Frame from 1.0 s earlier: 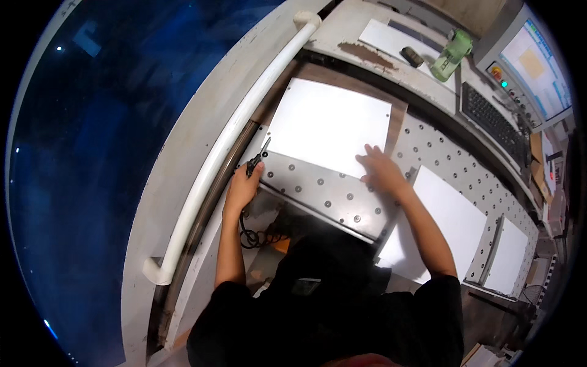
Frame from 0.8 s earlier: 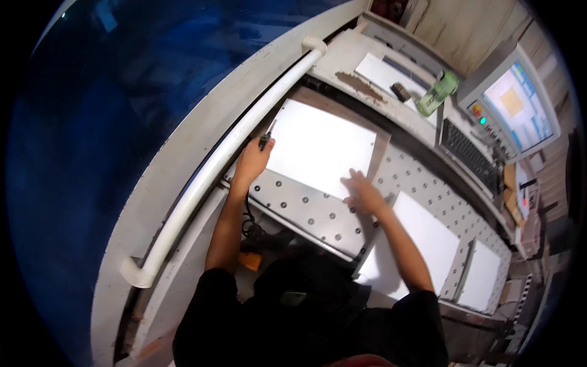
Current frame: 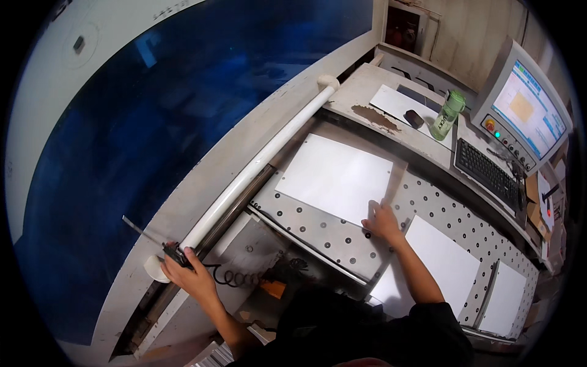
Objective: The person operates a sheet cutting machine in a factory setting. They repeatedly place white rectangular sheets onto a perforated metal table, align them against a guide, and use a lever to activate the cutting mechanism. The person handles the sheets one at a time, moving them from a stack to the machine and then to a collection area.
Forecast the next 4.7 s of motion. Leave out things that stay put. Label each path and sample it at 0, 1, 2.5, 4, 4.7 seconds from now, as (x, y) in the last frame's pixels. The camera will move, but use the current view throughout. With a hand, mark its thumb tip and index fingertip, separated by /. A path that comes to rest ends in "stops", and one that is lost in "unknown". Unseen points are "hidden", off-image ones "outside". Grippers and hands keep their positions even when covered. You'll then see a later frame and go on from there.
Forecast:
black air blow gun: (176, 254) hidden hidden (188, 257) (188, 257)
white panel with drilled holes: (336, 179) (355, 199) (505, 303) stops
plain white panel: (433, 269) (433, 269) (433, 269) (424, 276) (379, 238)
left hand: (183, 251)/(164, 249) (274, 185)/(267, 196) (351, 203)/(347, 186) (346, 237)/(345, 230) (329, 219)/(323, 211)
right hand: (365, 224)/(372, 202) (374, 217)/(377, 212) (480, 312)/(487, 313) (455, 293)/(468, 298) (424, 257)/(432, 254)

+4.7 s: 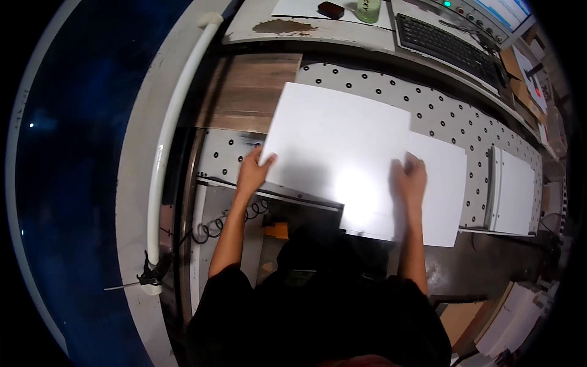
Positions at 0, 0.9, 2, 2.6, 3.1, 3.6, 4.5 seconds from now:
plain white panel: (338, 154) (225, 88) (205, 96) (212, 89) (218, 89) (229, 83) (216, 81)
left hand: (273, 157)/(266, 150) (232, 116)/(204, 122) (206, 123)/(194, 125) (211, 119)/(193, 121) (212, 120)/(194, 123) (215, 115)/(199, 118) (229, 116)/(217, 109)
right hand: (397, 161)/(406, 154) (242, 120)/(242, 98) (280, 69)/(292, 57) (231, 123)/(241, 99) (232, 123)/(241, 100) (236, 123)/(242, 101) (366, 229)/(365, 217)

